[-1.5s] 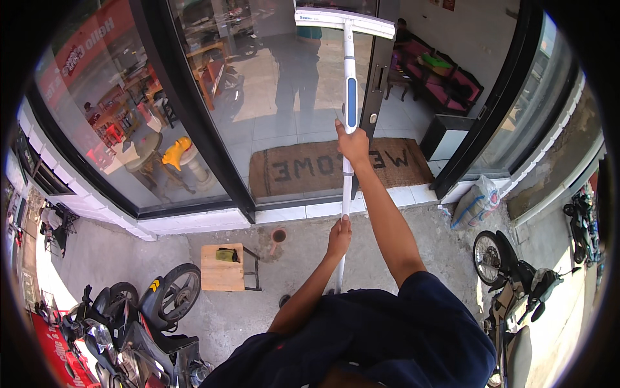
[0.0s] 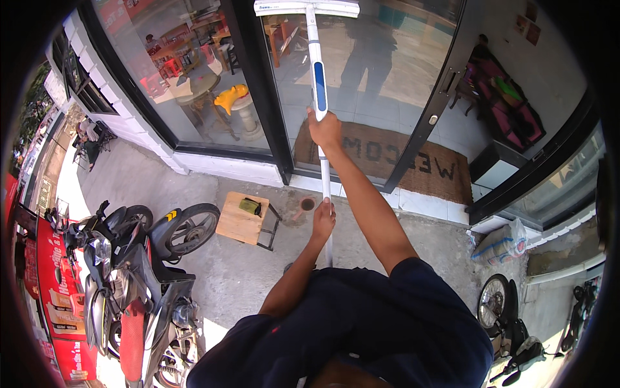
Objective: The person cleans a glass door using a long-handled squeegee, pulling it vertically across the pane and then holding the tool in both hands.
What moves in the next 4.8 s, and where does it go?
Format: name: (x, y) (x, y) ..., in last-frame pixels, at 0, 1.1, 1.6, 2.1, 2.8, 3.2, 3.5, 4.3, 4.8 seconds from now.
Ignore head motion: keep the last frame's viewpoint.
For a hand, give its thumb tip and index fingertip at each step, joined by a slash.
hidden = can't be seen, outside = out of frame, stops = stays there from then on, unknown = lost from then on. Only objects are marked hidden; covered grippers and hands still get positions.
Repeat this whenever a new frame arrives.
white long-handled squeegee: (324, 158) (297, 176) (331, 185) (373, 187) (392, 128) (397, 113) (393, 138) (400, 91) (379, 170)
left hand: (323, 197)/(332, 211) (291, 212)/(296, 226) (316, 218)/(316, 233) (352, 222)/(350, 234) (380, 164)/(380, 182) (388, 143)/(389, 160) (389, 168)/(384, 173) (353, 187)/(353, 188) (342, 214)/(342, 213)
right hand: (309, 111)/(316, 121) (289, 133)/(298, 144) (335, 136)/(343, 149) (386, 136)/(391, 147) (366, 211)/(371, 206) (353, 225)/(353, 232) (359, 234)/(363, 241) (368, 182)/(376, 184) (350, 238)/(359, 239)

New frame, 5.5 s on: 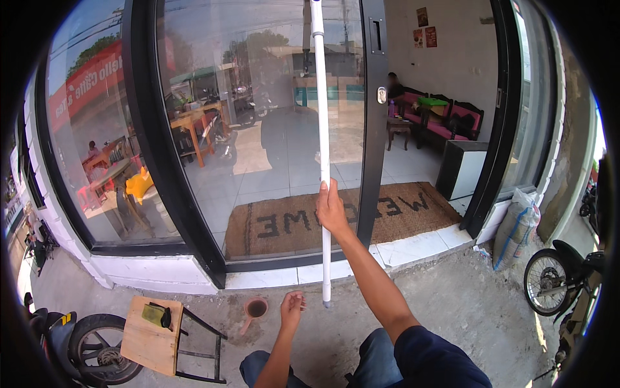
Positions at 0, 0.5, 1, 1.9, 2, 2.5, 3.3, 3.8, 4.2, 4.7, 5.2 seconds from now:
white long-handled squeegee: (319, 39) (303, 169) (267, 69) (220, 93) (212, 80) (224, 180) (221, 198) (247, 236) (245, 167) (289, 219) (294, 148)
left hand: (300, 296)/(301, 294) (291, 313)/(291, 310) (271, 258)/(266, 249) (261, 232)/(238, 208) (248, 221)/(226, 197) (247, 255)/(234, 236) (243, 253)/(241, 244) (261, 272)/(267, 269) (261, 209)/(266, 206) (299, 263)/(301, 261) (304, 197)/(304, 198)
right hand: (323, 186)/(322, 186) (314, 290)/(314, 285) (282, 218)/(286, 220) (250, 253)/(256, 241) (241, 242)/(246, 230) (267, 310)/(272, 310) (270, 325)/(274, 327) (296, 353)/(301, 356) (297, 306)/(300, 316) (311, 344)/(311, 357) (308, 299)/(307, 316)

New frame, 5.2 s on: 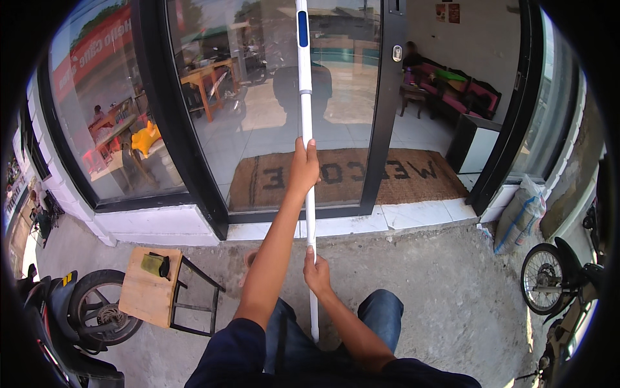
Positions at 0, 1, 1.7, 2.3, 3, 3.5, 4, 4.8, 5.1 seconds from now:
white long-handled squeegee: (306, 93) (332, 91) (336, 153) (332, 175) (338, 124) (333, 18) (324, 14) (225, 3) (215, 41)
left hand: (313, 140)/(314, 143) (338, 137)/(333, 141) (340, 199)/(337, 200) (336, 218)/(334, 221) (361, 119)/(358, 139) (373, 23)/(376, 43) (365, 26)/(397, 55) outside outside
right hand: (310, 249)/(307, 268) (323, 241)/(319, 261) (327, 287)/(323, 305) (322, 300)/(320, 316) (337, 279)/(347, 286) (506, 232)/(477, 265) unknown

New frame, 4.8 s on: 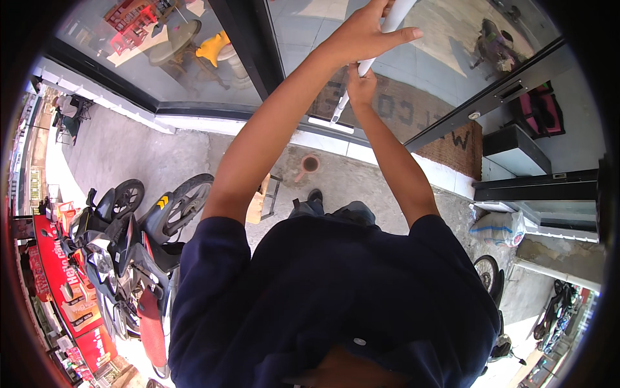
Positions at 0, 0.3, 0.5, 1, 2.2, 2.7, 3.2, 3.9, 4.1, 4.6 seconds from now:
white long-handled squeegee: (362, 71) (337, 66) (317, 63) (301, 44) (266, 166) (277, 161) (180, 208) (306, 165) (350, 153) (424, 151)
left hand: (423, 32)/outside (353, 2)/(353, 10) outside/(316, 10) unknown
right hand: (352, 58)/(349, 66) (325, 61)/(332, 64) (301, 71)/(321, 78) (281, 29)/(300, 34) (242, 139)/(242, 129) (268, 145)/(275, 146) (182, 151)/(181, 139) (292, 133)/(296, 126) (319, 99)/(330, 93) (389, 77)/(401, 75)

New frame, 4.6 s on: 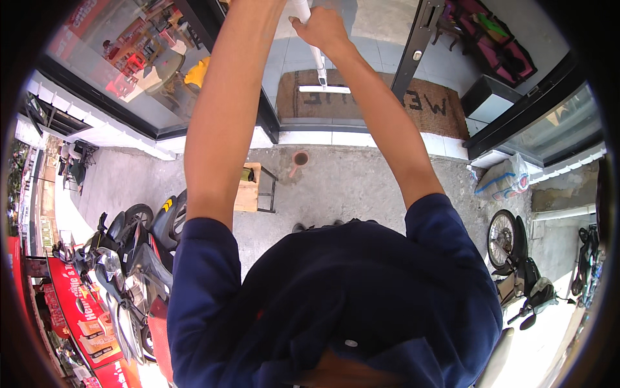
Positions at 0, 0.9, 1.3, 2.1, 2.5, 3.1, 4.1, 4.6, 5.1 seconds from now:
white long-handled squeegee: (311, 34) (371, 46) (382, 82) (392, 86) (389, 83) (402, 39) (395, 14) (389, 76) (395, 83)
left hand: outside outside (390, 61)/(402, 68) (404, 84)/(402, 77) (394, 82)/(394, 75) (432, 23)/(435, 17) outside (400, 72)/(399, 69) (407, 73)/(409, 68)
right hand: (290, 19)/(304, 19) (353, 41)/(365, 44) (367, 85)/(373, 83) (366, 91)/(372, 84) (370, 87)/(375, 82) (399, 37)/(404, 35) (394, 6)/(394, 12) (380, 80)/(382, 77) (379, 90)/(383, 87)

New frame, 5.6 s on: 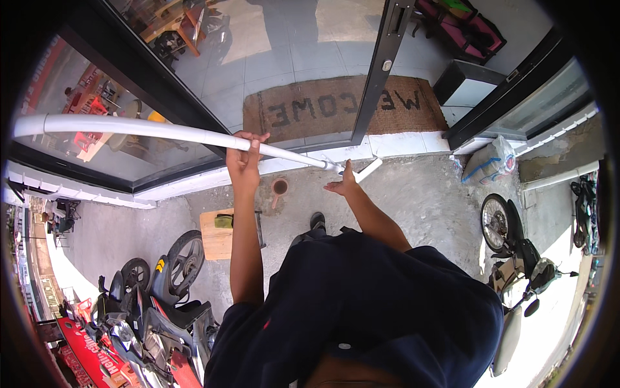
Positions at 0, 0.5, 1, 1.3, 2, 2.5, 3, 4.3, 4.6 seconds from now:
white long-handled squeegee: (295, 157) (305, 205) (289, 190) (286, 186) (262, 203) (235, 221) (248, 213) (329, 16) (329, 4)
left hand: (257, 142)/(252, 136) (224, 301)/(217, 290) (231, 282)/(232, 273) (228, 275)/(230, 268) (220, 296)/(222, 290) (222, 317)/(223, 311) (208, 309)/(211, 305) unknown
right hand: (349, 159)/(339, 173) (331, 157)/(326, 158) (299, 138)/(299, 144) (299, 136)/(297, 147) (266, 156)/(266, 169) (231, 175)/(233, 185) (254, 171)/(256, 174) outside outside

